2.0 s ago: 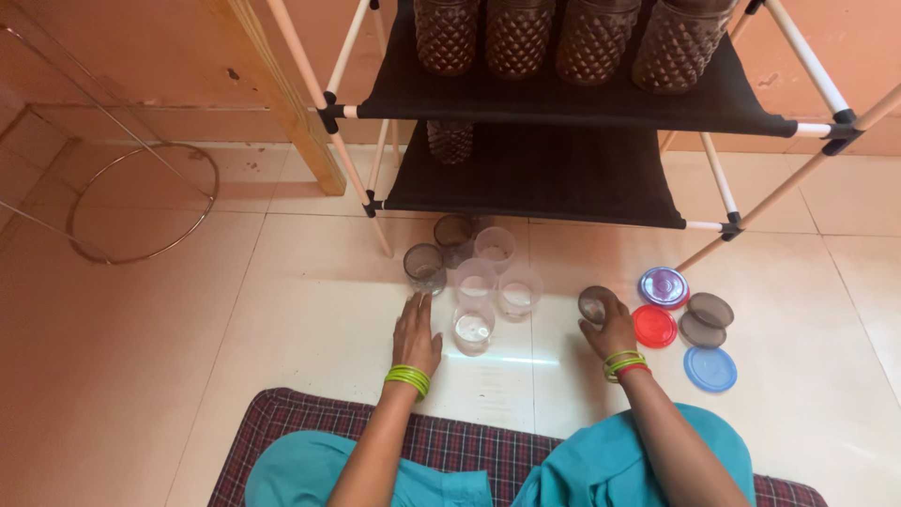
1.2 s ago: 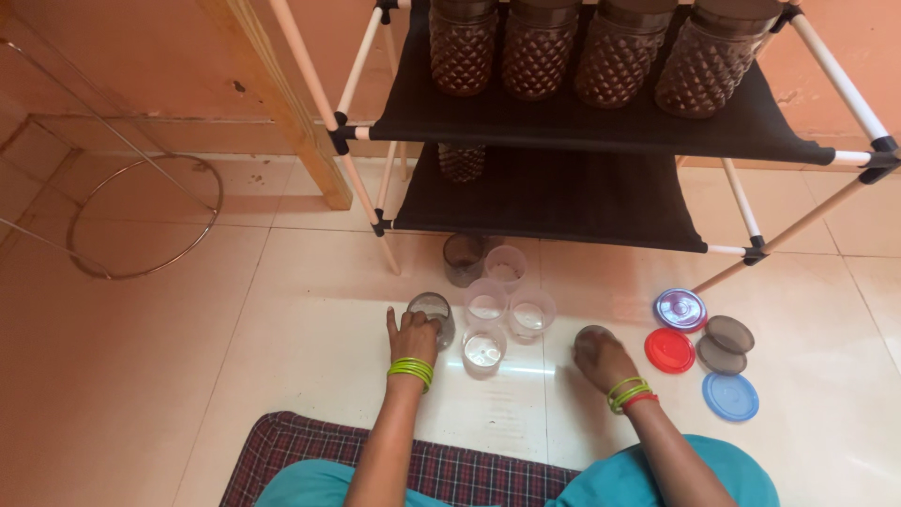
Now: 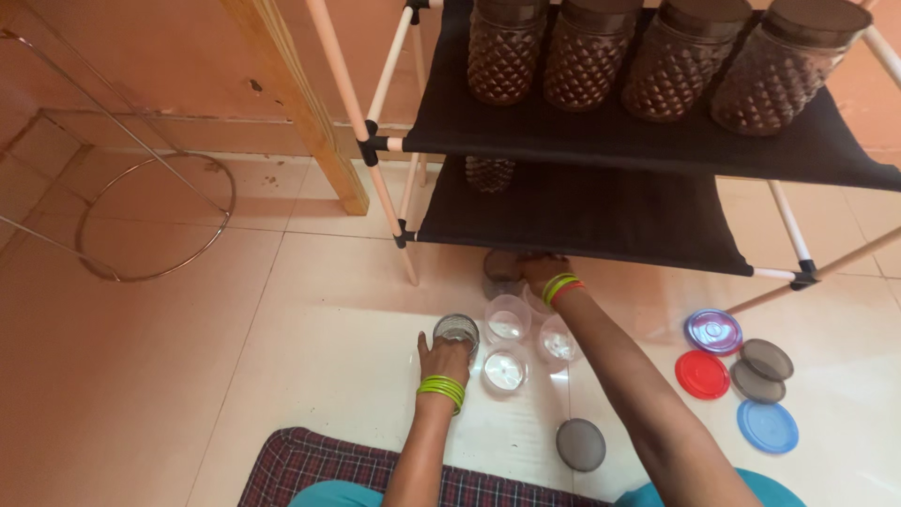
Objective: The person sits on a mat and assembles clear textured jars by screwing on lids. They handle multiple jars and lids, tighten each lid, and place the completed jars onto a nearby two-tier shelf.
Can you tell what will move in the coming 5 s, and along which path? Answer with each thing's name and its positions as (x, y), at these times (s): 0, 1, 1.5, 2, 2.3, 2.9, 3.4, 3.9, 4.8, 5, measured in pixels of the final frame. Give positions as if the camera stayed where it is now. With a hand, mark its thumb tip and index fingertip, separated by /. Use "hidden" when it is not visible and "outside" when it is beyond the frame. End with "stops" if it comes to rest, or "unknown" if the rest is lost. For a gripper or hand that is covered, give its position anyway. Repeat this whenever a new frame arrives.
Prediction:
smoky textured jar: (456, 337) (493, 342) (498, 374) (491, 377) (488, 348) (488, 347) stops
smoky textured jar: (503, 270) (589, 281) (563, 272) (553, 312) (529, 303) (521, 313) stops
smoky textured jar: hidden (589, 333) (574, 318) (581, 358) (575, 319) (566, 331) stops
smoky grey round lid: (580, 444) (580, 444) (580, 444) (580, 444) (580, 444) (580, 444) (580, 444) (560, 434) stops
small clear plastic container: (504, 370) (466, 328) (446, 340) stops
small clear plastic container: (507, 320) (507, 320) (507, 320) (471, 293) (463, 276) stops
small clear plastic container: (538, 297) (552, 312) (510, 308) (506, 305) (503, 272) stops
small clear plastic container: (559, 341) (514, 335) (488, 357) (489, 344) (484, 309) stops
left hand: (461, 355)/(470, 349) (509, 368)/(510, 359) (515, 401)/(512, 400) (508, 399)/(504, 398) (497, 371)/(501, 366) (486, 373)/(496, 357) (494, 379)/(503, 358) (498, 383)/(490, 347) (524, 385)/(523, 355) (519, 382)/(523, 352)
right hand: (526, 276)/(516, 268) (602, 294)/(597, 291) (579, 286)/(574, 282) (575, 322)/(566, 319) (556, 320)/(546, 315) (553, 354)/(542, 319) (559, 374)/(556, 351) (544, 422)/(530, 383) (553, 362)/(548, 350) (550, 364)/(548, 356)

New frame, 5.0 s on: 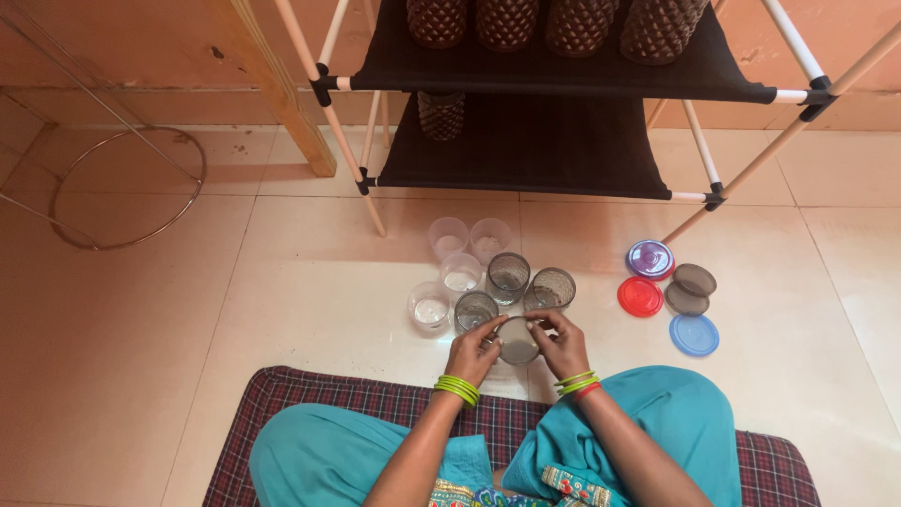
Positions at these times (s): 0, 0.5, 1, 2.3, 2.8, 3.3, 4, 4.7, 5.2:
smoky grey round lid: (518, 341) (516, 344) (522, 342) (512, 339) (510, 340) (508, 347) (508, 350) (508, 350) (537, 320)
left hand: (501, 343)/(505, 315) (505, 349)/(508, 317) (506, 352)/(506, 320) (501, 344)/(500, 315) (496, 346)/(498, 316) (495, 345)/(504, 318) (494, 347)/(501, 319) (491, 347)/(502, 322) (493, 342)/(485, 309)
right hand: (531, 325)/(529, 318) (527, 330)/(529, 324) (529, 327)/(533, 324) (526, 331)/(526, 324) (526, 335)/(523, 321) (522, 338)/(517, 325) (522, 341)/(513, 325) (521, 343)/(512, 325) (546, 320)/(543, 296)

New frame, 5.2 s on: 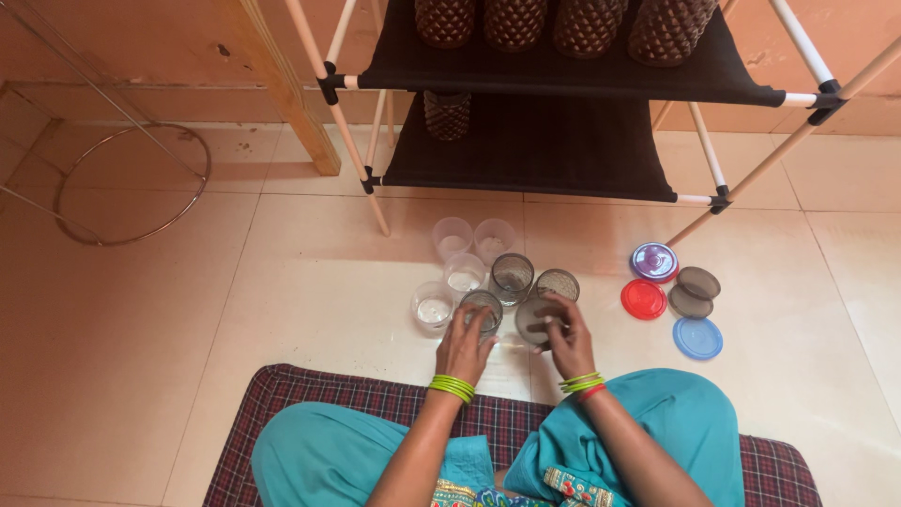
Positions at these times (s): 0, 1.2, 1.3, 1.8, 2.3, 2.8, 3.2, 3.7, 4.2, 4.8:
smoky textured jar: (480, 313) (500, 326) (498, 326) (497, 323) (503, 318) stops
smoky grey round lid: (539, 320) (536, 310) (540, 309) (548, 305) (560, 302) (564, 298) stops
left hand: (494, 342)/(487, 309) (499, 361)/(483, 302) (509, 355)/(480, 296) (506, 341)/(477, 299) (505, 339)/(475, 297) (506, 344)/(475, 292) (503, 346)/(472, 288) (492, 324)/(474, 291) (500, 335)/(476, 294) (507, 349)/(476, 292)
right hand: (547, 320)/(545, 296) (525, 336)/(528, 334) (528, 334)/(529, 331) (535, 333)/(535, 330) (542, 323)/(539, 327) (548, 322)/(544, 322) stops

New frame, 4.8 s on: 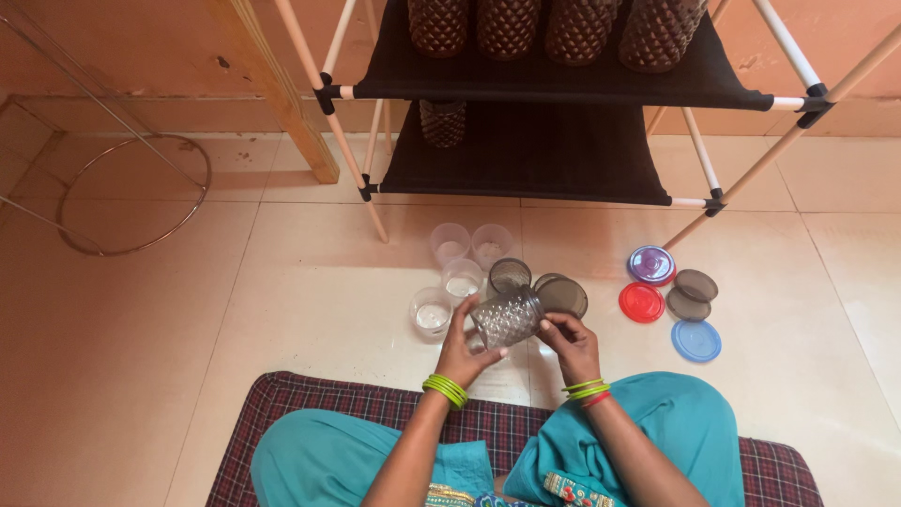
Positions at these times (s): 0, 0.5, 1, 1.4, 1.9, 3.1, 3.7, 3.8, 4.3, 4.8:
left hand: (506, 354)/(474, 297) (491, 331)/(473, 304) (508, 346)/(481, 296) (503, 342)/(478, 300) (508, 360)/(488, 302) (508, 357)/(486, 302) (497, 334)/(479, 305) (510, 349)/(481, 297) stops

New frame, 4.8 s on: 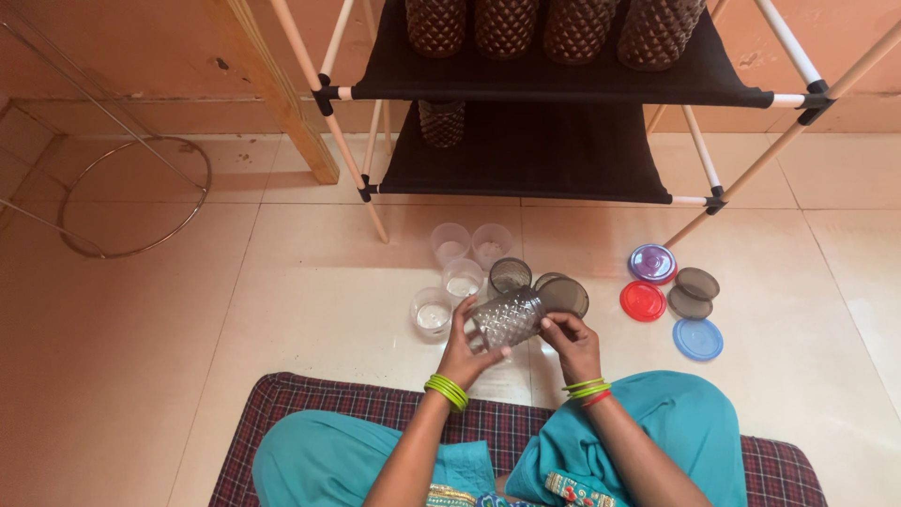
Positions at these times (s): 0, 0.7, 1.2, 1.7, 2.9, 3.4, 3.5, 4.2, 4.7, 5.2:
smoky textured jar: (507, 320) (511, 323) (511, 322) (511, 321) (506, 320) (485, 308) (487, 309) (500, 331) stops
smoky grey round lid: (565, 300) (563, 302) (564, 299) (567, 298) (562, 302) (574, 299) (571, 300) (535, 325) (530, 332) (530, 334)
left hand: (508, 353)/(472, 298) (511, 358)/(486, 307) (510, 356)/(480, 301) (502, 338)/(482, 307) (507, 347)/(477, 299) (447, 308)/(480, 310) (449, 309)/(483, 313) (471, 319)/(480, 322) (475, 323)/(477, 323) (480, 325)/(472, 319)
right hand: (551, 325)/(547, 322) (548, 320)/(546, 327) (550, 321)/(546, 322) (553, 323)/(550, 320) (548, 324)/(548, 330) (565, 314)/(569, 293) (564, 316)/(573, 290) (539, 345)/(548, 309) (531, 346)/(536, 316) (529, 358)/(533, 305)

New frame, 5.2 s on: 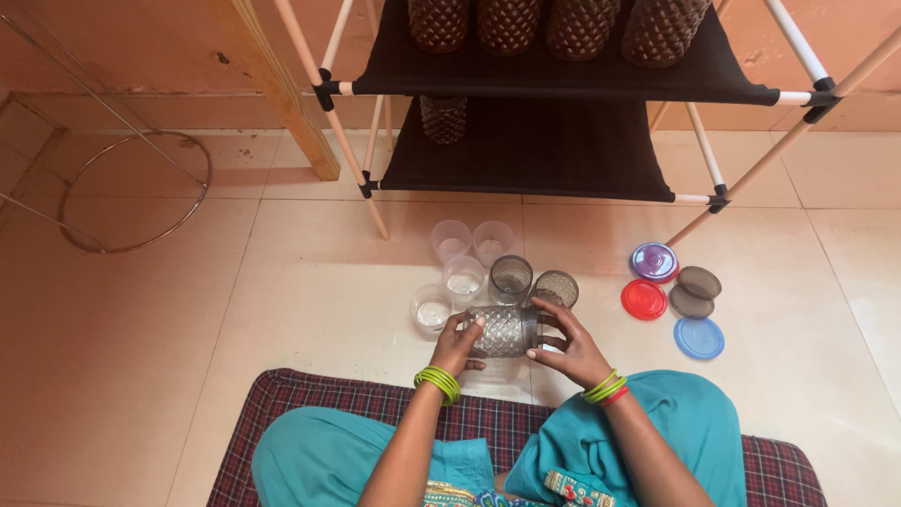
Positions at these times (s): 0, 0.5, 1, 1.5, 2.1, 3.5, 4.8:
smoky textured jar: (500, 332) (500, 332) (499, 336) (501, 333) (500, 322) (516, 340) (523, 341)
smoky grey round lid: (531, 331) (531, 331) (528, 337) (535, 336) (522, 300) (508, 307) (511, 307)
left hand: (481, 321)/(472, 315) (479, 321)/(473, 315) (480, 323)/(472, 319) (492, 333)/(468, 301) (480, 319)/(484, 328) (507, 379)/(492, 297) (516, 389)/(487, 297)
right hand: (530, 355)/(535, 302) (531, 358)/(534, 305) (530, 365)/(531, 312) (533, 355)/(534, 310) (511, 358)/(542, 295) (528, 379)/(531, 306) (527, 385)/(542, 295)

